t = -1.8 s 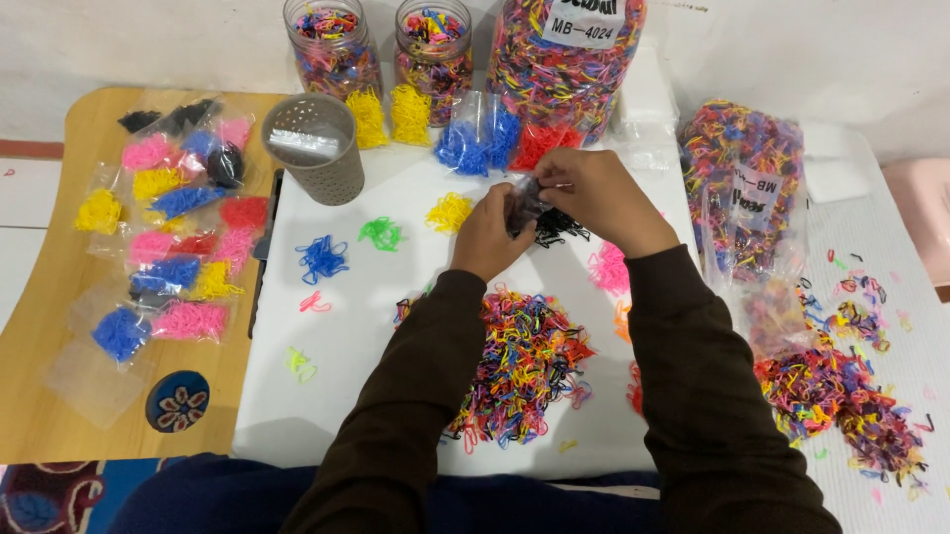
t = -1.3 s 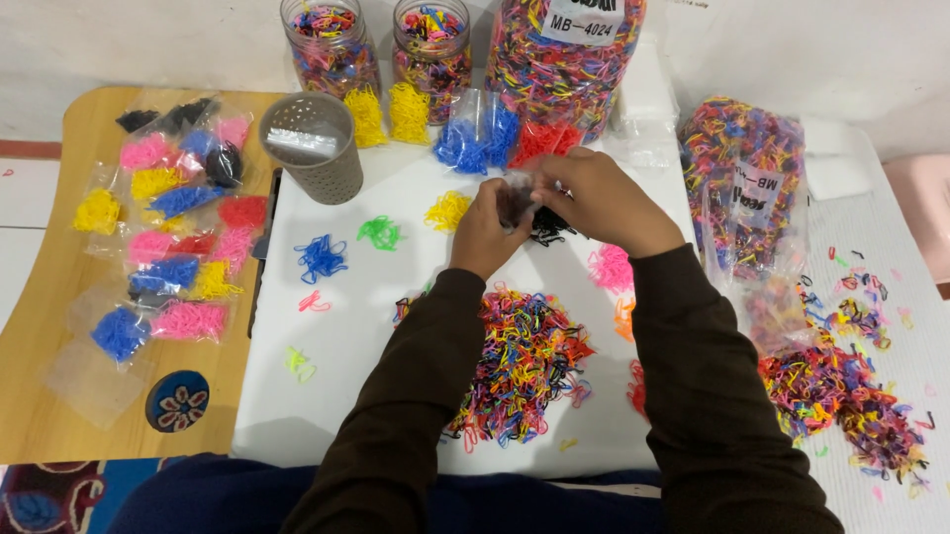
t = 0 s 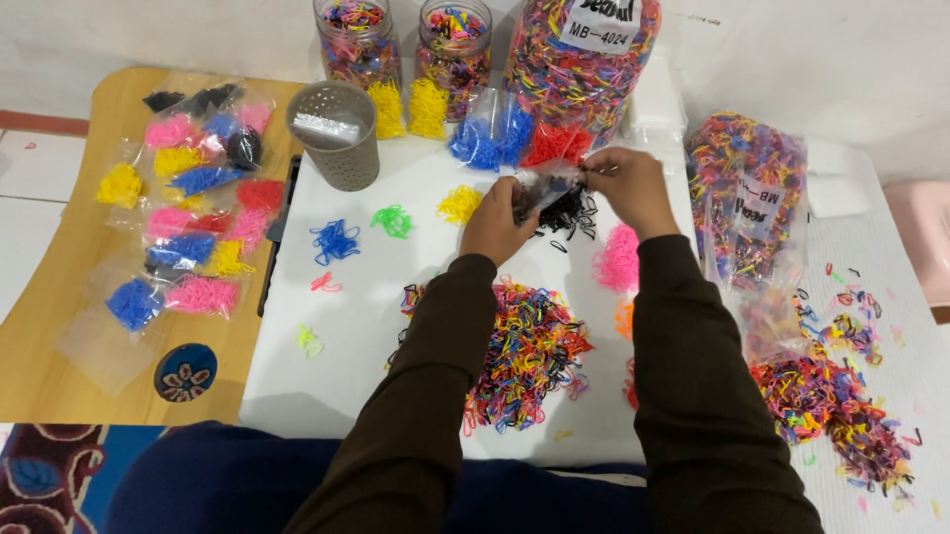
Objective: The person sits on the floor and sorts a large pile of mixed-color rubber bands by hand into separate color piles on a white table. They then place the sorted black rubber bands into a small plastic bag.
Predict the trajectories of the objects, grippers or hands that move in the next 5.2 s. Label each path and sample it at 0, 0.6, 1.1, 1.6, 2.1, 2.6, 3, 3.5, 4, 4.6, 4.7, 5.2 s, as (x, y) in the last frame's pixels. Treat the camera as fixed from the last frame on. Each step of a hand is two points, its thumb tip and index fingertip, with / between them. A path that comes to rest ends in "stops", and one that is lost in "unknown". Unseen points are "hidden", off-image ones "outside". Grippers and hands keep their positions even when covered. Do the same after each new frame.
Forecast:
right hand: (583, 181)/(582, 167) (565, 165)/(575, 150) (561, 177)/(560, 159) (578, 155)/(576, 147) (547, 214)/(545, 193) (574, 161)/(576, 146) (566, 157)/(577, 141) (553, 179)/(558, 159) (556, 167)/(556, 142) (545, 218)/(539, 196) (547, 207)/(541, 196) (582, 145)/(586, 130)

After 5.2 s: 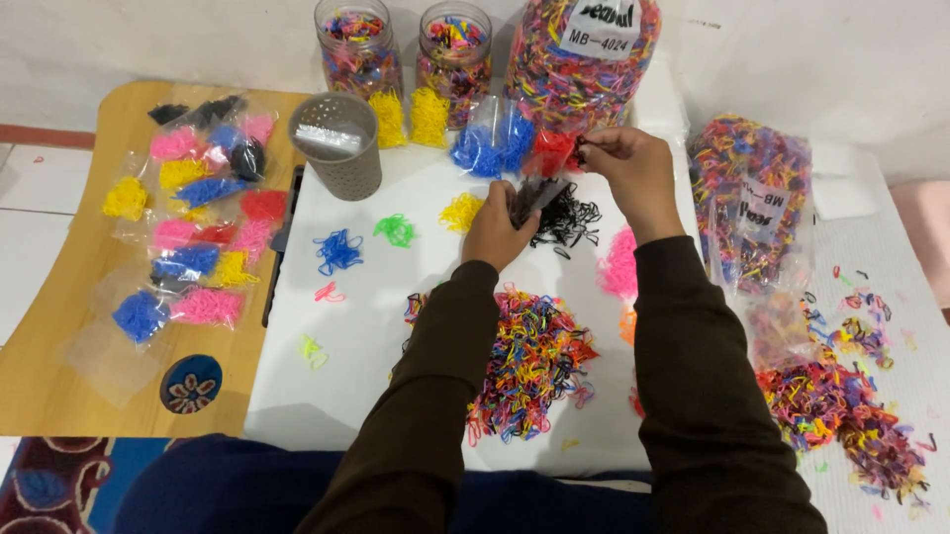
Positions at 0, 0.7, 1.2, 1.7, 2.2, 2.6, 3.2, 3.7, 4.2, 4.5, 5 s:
pile of black rubber bands: (566, 221) (566, 221) (566, 221) (556, 228) (585, 232) stops
left hand: (538, 216)/(512, 199) (541, 217)/(514, 201) (541, 214)/(515, 197) (539, 216)/(514, 198) (540, 216)/(515, 198) (541, 218)/(515, 198) (542, 219)/(516, 200) (542, 211)/(512, 197) (543, 229)/(525, 203) (555, 235)/(530, 205) (555, 237)/(533, 215)
right hand: (581, 152)/(586, 138) (561, 168)/(553, 157) (566, 195)/(562, 174) (548, 216)/(547, 204) (581, 156)/(591, 135) (562, 177)/(565, 159) (566, 181)/(555, 163) (535, 200)/(539, 185) (529, 233)/(520, 218) (550, 207)/(541, 207) (571, 210)/(560, 213)

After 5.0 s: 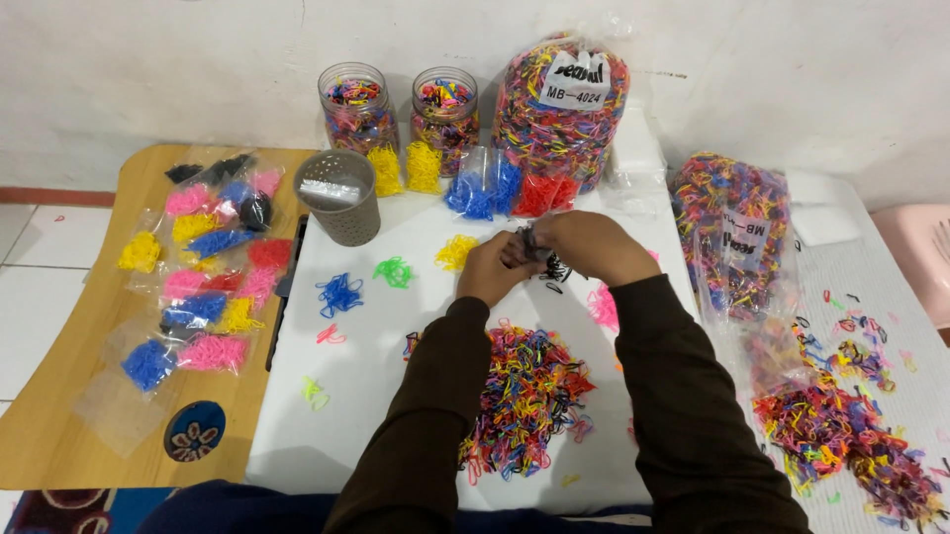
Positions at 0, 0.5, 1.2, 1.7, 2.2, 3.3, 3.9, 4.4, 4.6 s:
small clear plastic bag of black rubber bands: (522, 248) (534, 243) (523, 257) (519, 252) (521, 246) (507, 241) (498, 240) (504, 240) (510, 241)
pile of black rubber bands: (555, 268) (555, 268) (555, 268) (555, 268) (555, 268) (539, 257) (531, 257) (555, 253) (550, 256)
left hand: (542, 272)/(521, 253) (526, 251)/(525, 249) (541, 280)/(524, 256) (538, 277)/(521, 260) (540, 269)/(520, 252) (529, 251)/(511, 242) (519, 247)/(501, 240) (526, 254)/(506, 246) (529, 258)/(509, 247)
right hand: (555, 247)/(546, 249) (557, 244)/(553, 248) (526, 269)/(520, 259) (535, 250)/(530, 248) (534, 209)/(524, 199) (526, 253)/(528, 233) (511, 271)/(512, 250) (553, 273)/(543, 241) (559, 253)/(549, 246)

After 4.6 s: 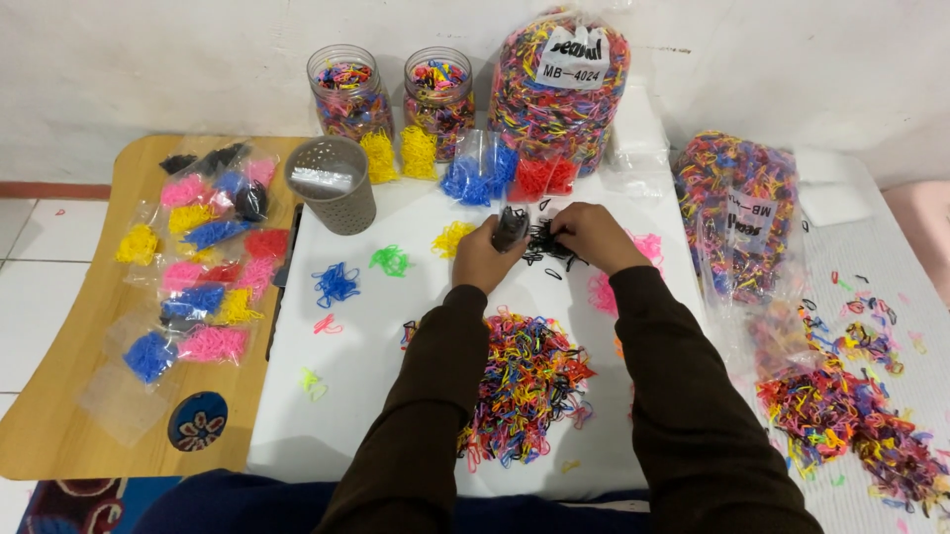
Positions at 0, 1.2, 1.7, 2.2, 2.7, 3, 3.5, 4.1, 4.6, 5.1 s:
small clear plastic bag of black rubber bands: (509, 227) (517, 232) (519, 233) (517, 233) (502, 205) (433, 169) (179, 224) (126, 248) (146, 268) (277, 239)
left hand: (529, 244)/(508, 233) (531, 254)/(509, 239) (531, 253)/(512, 240) (530, 255)/(512, 238) (536, 222)/(507, 219) (472, 187)/(453, 169) (230, 229)/(204, 222) (164, 238)/(140, 242) (185, 268)/(145, 257) (320, 247)/(299, 218)
right hand: (560, 238)/(550, 231) (534, 213)/(528, 201) (537, 204)/(526, 195) (537, 234)/(524, 221) (544, 161)/(535, 133) (513, 236)/(505, 223) (484, 235)/(484, 227) (513, 233)/(511, 227) (521, 233)/(521, 229) (461, 191)/(470, 179)

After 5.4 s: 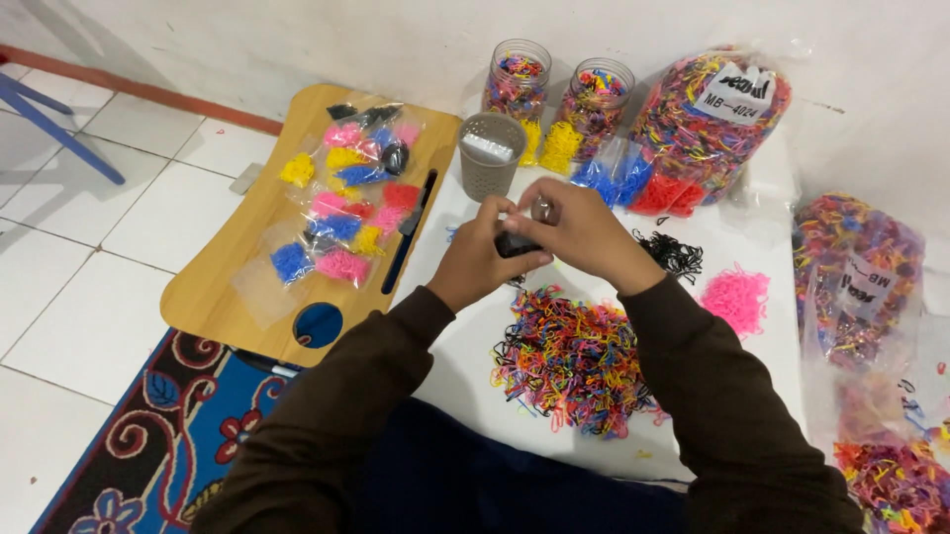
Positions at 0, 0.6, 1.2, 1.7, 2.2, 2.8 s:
small clear plastic bag of black rubber bands: (515, 237) (510, 266) (519, 255) (519, 258) (520, 249) (503, 255)
left hand: (553, 260)/(518, 217) (547, 302)/(533, 290) (534, 291)/(527, 282) (534, 285)/(535, 254) (533, 282)/(533, 243) (525, 254)/(523, 238)
right hand: (513, 224)/(521, 210) (499, 248)/(519, 253) (514, 220)/(538, 231) (516, 216)/(531, 229) (538, 214)/(536, 209) (521, 241)/(518, 232)

